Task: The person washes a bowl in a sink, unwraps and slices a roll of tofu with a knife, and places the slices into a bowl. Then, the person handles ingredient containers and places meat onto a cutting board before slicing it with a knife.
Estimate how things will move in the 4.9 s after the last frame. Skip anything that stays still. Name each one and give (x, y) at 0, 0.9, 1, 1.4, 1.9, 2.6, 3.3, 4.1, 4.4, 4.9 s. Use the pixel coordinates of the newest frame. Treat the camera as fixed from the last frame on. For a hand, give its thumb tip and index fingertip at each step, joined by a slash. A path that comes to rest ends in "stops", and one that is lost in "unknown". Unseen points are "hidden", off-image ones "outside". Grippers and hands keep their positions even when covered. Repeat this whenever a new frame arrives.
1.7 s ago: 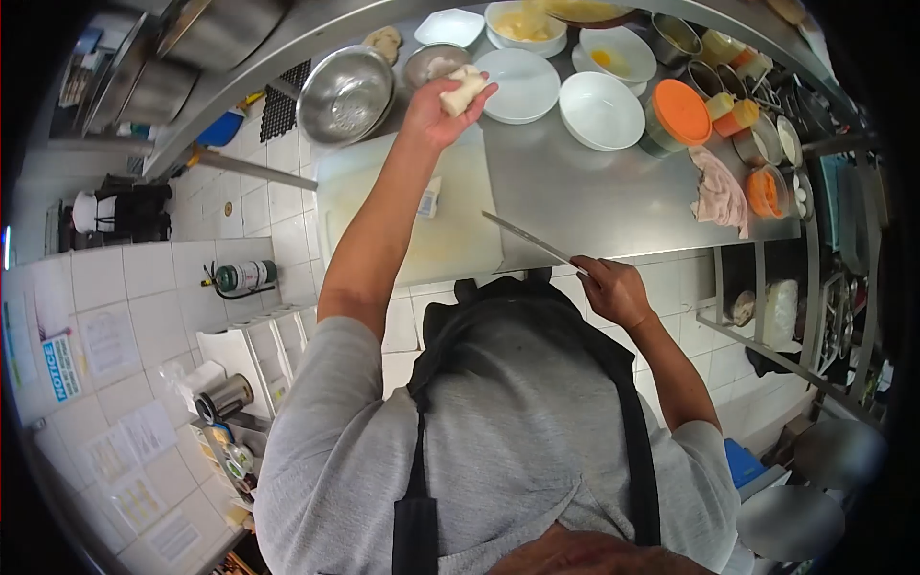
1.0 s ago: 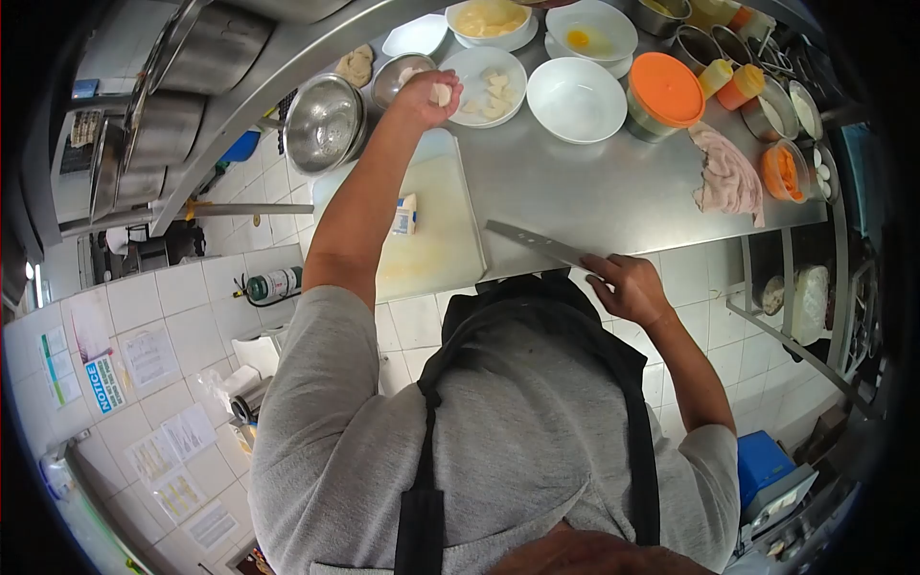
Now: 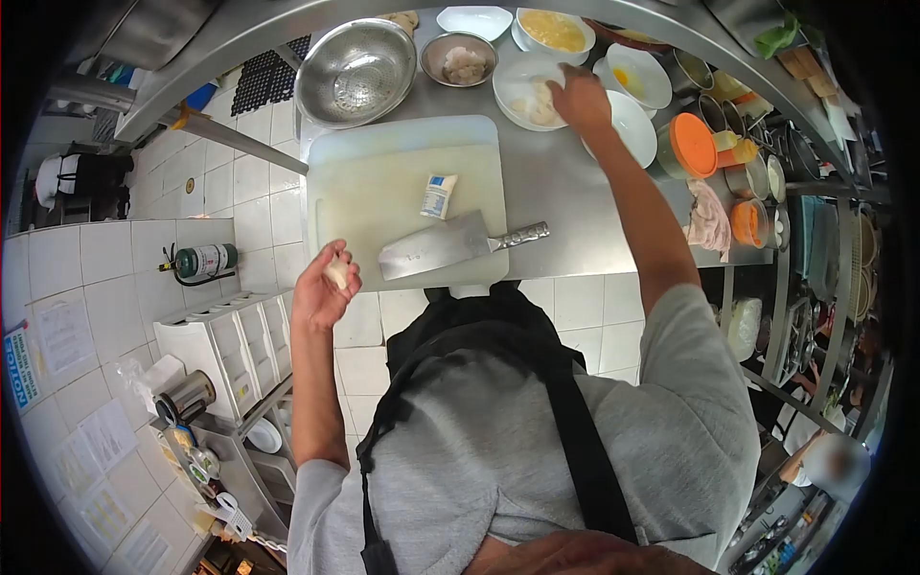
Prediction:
white bowl: (535, 92) (497, 76) (497, 76) (497, 76) (497, 76) (497, 76) (486, 72) (472, 74) stops
small piece of tofu: (338, 272) (349, 265) (352, 263) (350, 273) (333, 305) (362, 286) (373, 304) (345, 353) (343, 371) (340, 392)
left hand: (328, 246)/(341, 243) (339, 240)/(353, 239) (345, 238)/(357, 236) (342, 248)/(354, 247) (322, 281)/(334, 279) (355, 258)/(367, 260) (364, 278)/(377, 278) (330, 331)/(342, 335) (337, 385)/(349, 391) (326, 374)/(338, 382)
right hand: (552, 89)/(562, 76) (554, 115)/(556, 110) (566, 122)/(566, 114) (574, 135)/(571, 130) (548, 154)/(555, 144) (620, 160)/(602, 153) (506, 96)/(535, 81) (558, 141)/(557, 143) (575, 150)/(570, 152) (576, 149)/(567, 152)

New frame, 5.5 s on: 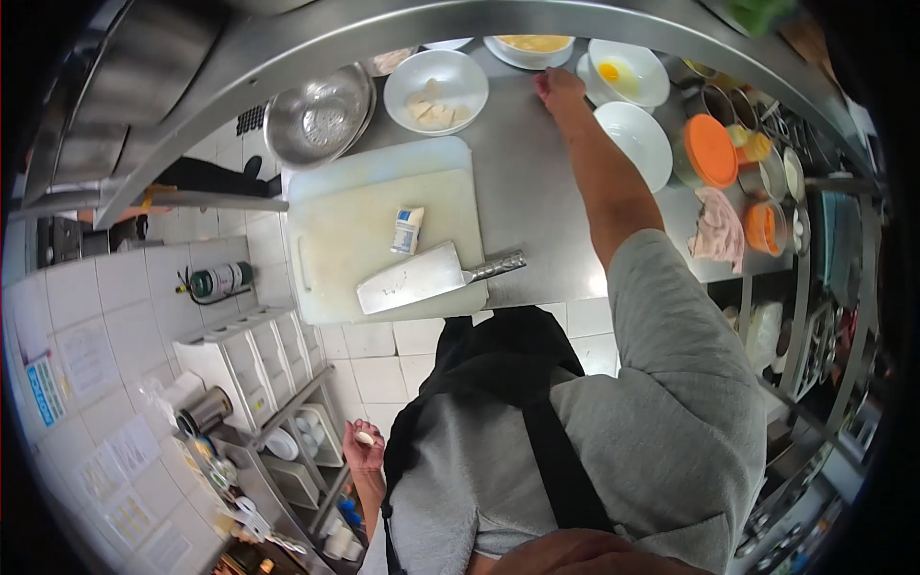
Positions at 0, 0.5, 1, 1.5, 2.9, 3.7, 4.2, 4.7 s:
bowl of yellow soup with white saucer: (532, 46) (525, 33) (529, 30) (534, 43) (559, 200) (579, 267) (571, 263) (569, 267)
small piece of tofu: (364, 437) (506, 321) (514, 291) (502, 293) (365, 406) (353, 406) (354, 421) (397, 456)
left hand: (346, 418)/(359, 422) (514, 296)/(526, 294) (507, 259)/(519, 267) (494, 259)/(508, 271) (359, 385)/(372, 385) (346, 387)/(355, 387) (345, 403)/(354, 401) (380, 441)/(390, 439)
right hand: (543, 68)/(544, 68) (543, 64)/(546, 64) (545, 69)/(545, 65) (545, 80)/(546, 76) (567, 244)/(568, 245) (581, 313)/(584, 313) (591, 312)/(583, 305) (587, 308)/(592, 302)

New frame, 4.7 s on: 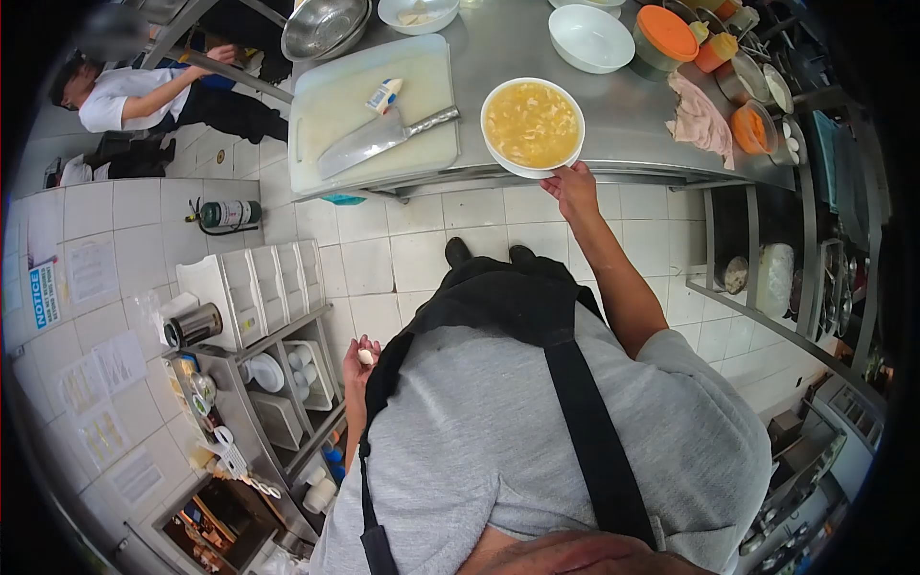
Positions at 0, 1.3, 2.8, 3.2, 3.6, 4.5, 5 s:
bowl of yellow soup with white saucer: (532, 126) (527, 156) (248, 420) (244, 426) (239, 433) hidden hidden
small piece of tofu: (367, 356) (409, 406) (466, 452) hidden hidden hidden (394, 430)
left hand: (350, 337)/(361, 336) (391, 394)/(398, 392) (468, 460)/(466, 452) (458, 449)/(455, 439) (453, 454)/(450, 444) (402, 463)/(407, 454) (378, 422)/(389, 418)
right hand: (554, 165)/(560, 162) (564, 182)/(552, 170) (259, 401)/(257, 403) (258, 410)/(258, 411) (256, 420)/(257, 418) (244, 402)/(250, 400) (387, 263)/(388, 249)

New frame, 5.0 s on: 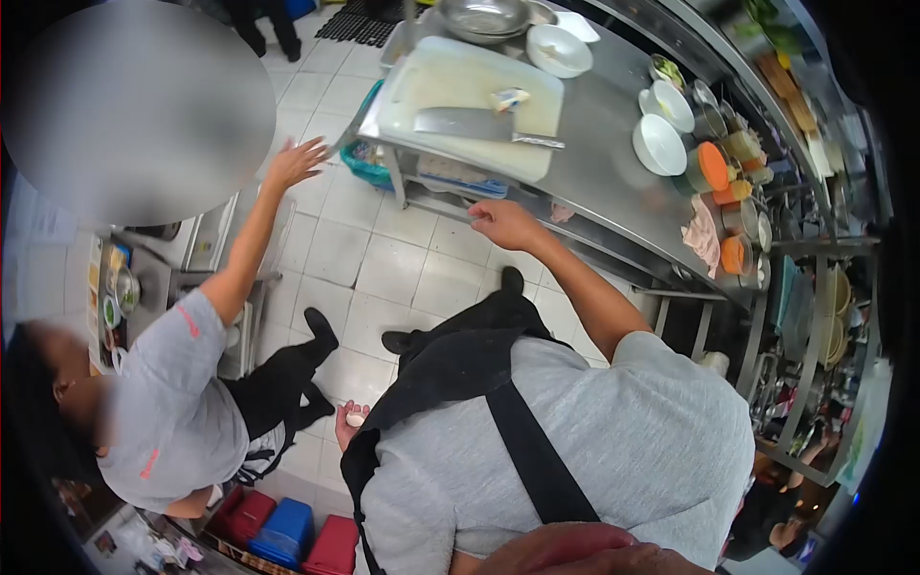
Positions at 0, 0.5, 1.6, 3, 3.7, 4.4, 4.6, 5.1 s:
white bowl: (660, 145) (660, 145) (630, 146) (631, 118) stops
roll of tofu: (509, 99) (509, 99) (509, 99) (509, 99) (506, 84) (440, 58) (402, 38) (372, 21)
blue and red printed plastic wrapper: (505, 101) (505, 101) (505, 101) (505, 101) (507, 84) (439, 56) (401, 35) (372, 9)
small piece of tofu: (355, 418) (461, 301) (561, 105) (629, 130) stops
left hand: (338, 404)/(351, 404) (451, 274)/(461, 280) (581, 93)/(579, 94) (614, 90)/(610, 74) (517, 61)/(522, 65) (441, 30)/(451, 33) (392, 22)/(412, 19) outside
right hand: (474, 229)/(473, 218) (625, 228)/(618, 218) (616, 150)/(626, 134) (619, 141)/(614, 140) (540, 57)/(535, 58) (471, 6)/(470, 10) outside outside

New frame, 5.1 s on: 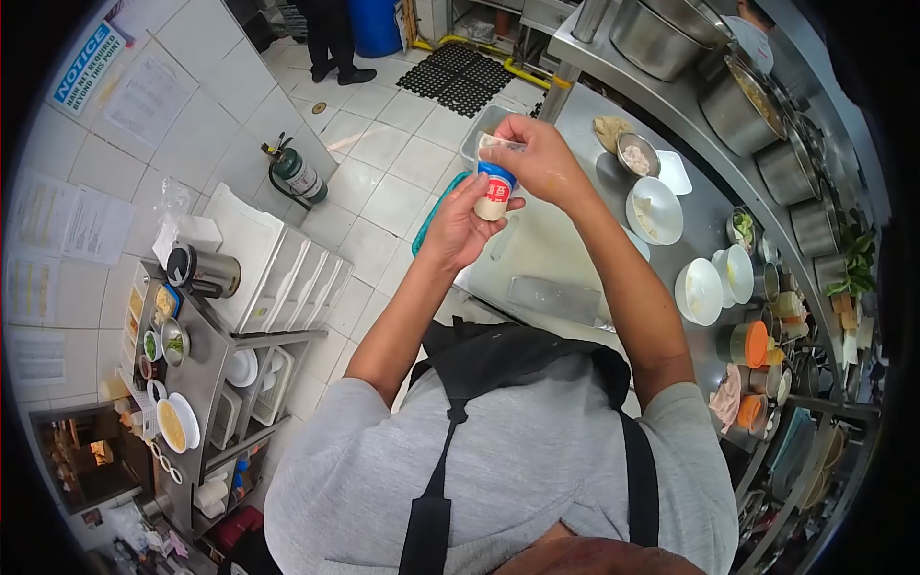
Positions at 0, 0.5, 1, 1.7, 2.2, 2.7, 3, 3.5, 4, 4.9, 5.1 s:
steel cleaver: (572, 303) (572, 303) (572, 303) (572, 303) (563, 307) (473, 218) (467, 214) (471, 203) (479, 211) (475, 212) (469, 217)
roll of tofu: (494, 193) (461, 194) (427, 211) (402, 232) (410, 223) (441, 209) (442, 203) (442, 194) (419, 208) (429, 209) (431, 207)
blue and red printed plastic wrapper: (496, 172) (461, 168) (424, 178) hidden hidden hidden hidden hidden hidden hidden hidden
left hand: (478, 174)/(499, 173) (446, 173)/(470, 174) (417, 188)/(434, 188) (384, 211)/(412, 211) (393, 204)/(416, 205) (419, 182)/(446, 190) (415, 174)/(440, 181) (413, 166)/(445, 173) (389, 187)/(425, 180) (400, 191)/(433, 185) (400, 187)/(437, 180)
right hand: (487, 151)/(497, 146) (461, 157)/(461, 137) (429, 178)/(425, 147) (541, 261)/(539, 240) (601, 334)/(596, 322) (506, 259)/(508, 251) (500, 256)/(500, 248) (503, 244)/(502, 235) (509, 246)/(509, 235) (502, 249)/(504, 242) (498, 252)/(500, 244)

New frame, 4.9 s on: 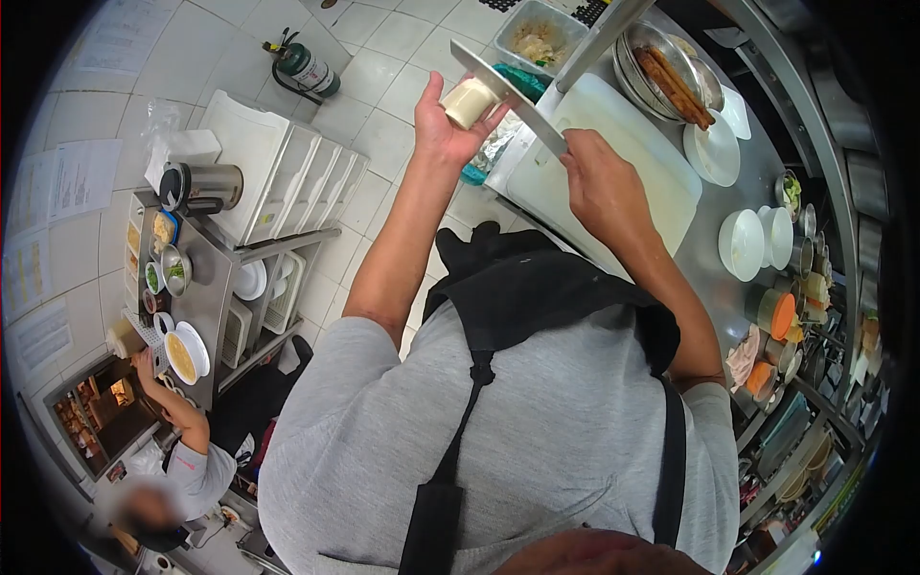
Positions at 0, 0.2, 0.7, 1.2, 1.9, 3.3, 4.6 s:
steel cleaver: (523, 109) (515, 114) (508, 132) (623, 196) (620, 222) stops
roll of tofu: (470, 101) (474, 98) (487, 102) (464, 130) (747, 246) stops
left hand: (434, 78)/(476, 73) (434, 72)/(482, 67) (426, 79)/(491, 69) (460, 101)/(490, 99) (762, 257)/(760, 249) (730, 145)/(728, 135) (766, 239)/(768, 237)
right hand: (570, 161)/(573, 152) (564, 164)/(567, 154) (556, 180)/(556, 166) (652, 247)/(649, 234) (724, 348)/(725, 345) (714, 357)/(715, 352) (708, 361)/(709, 355)

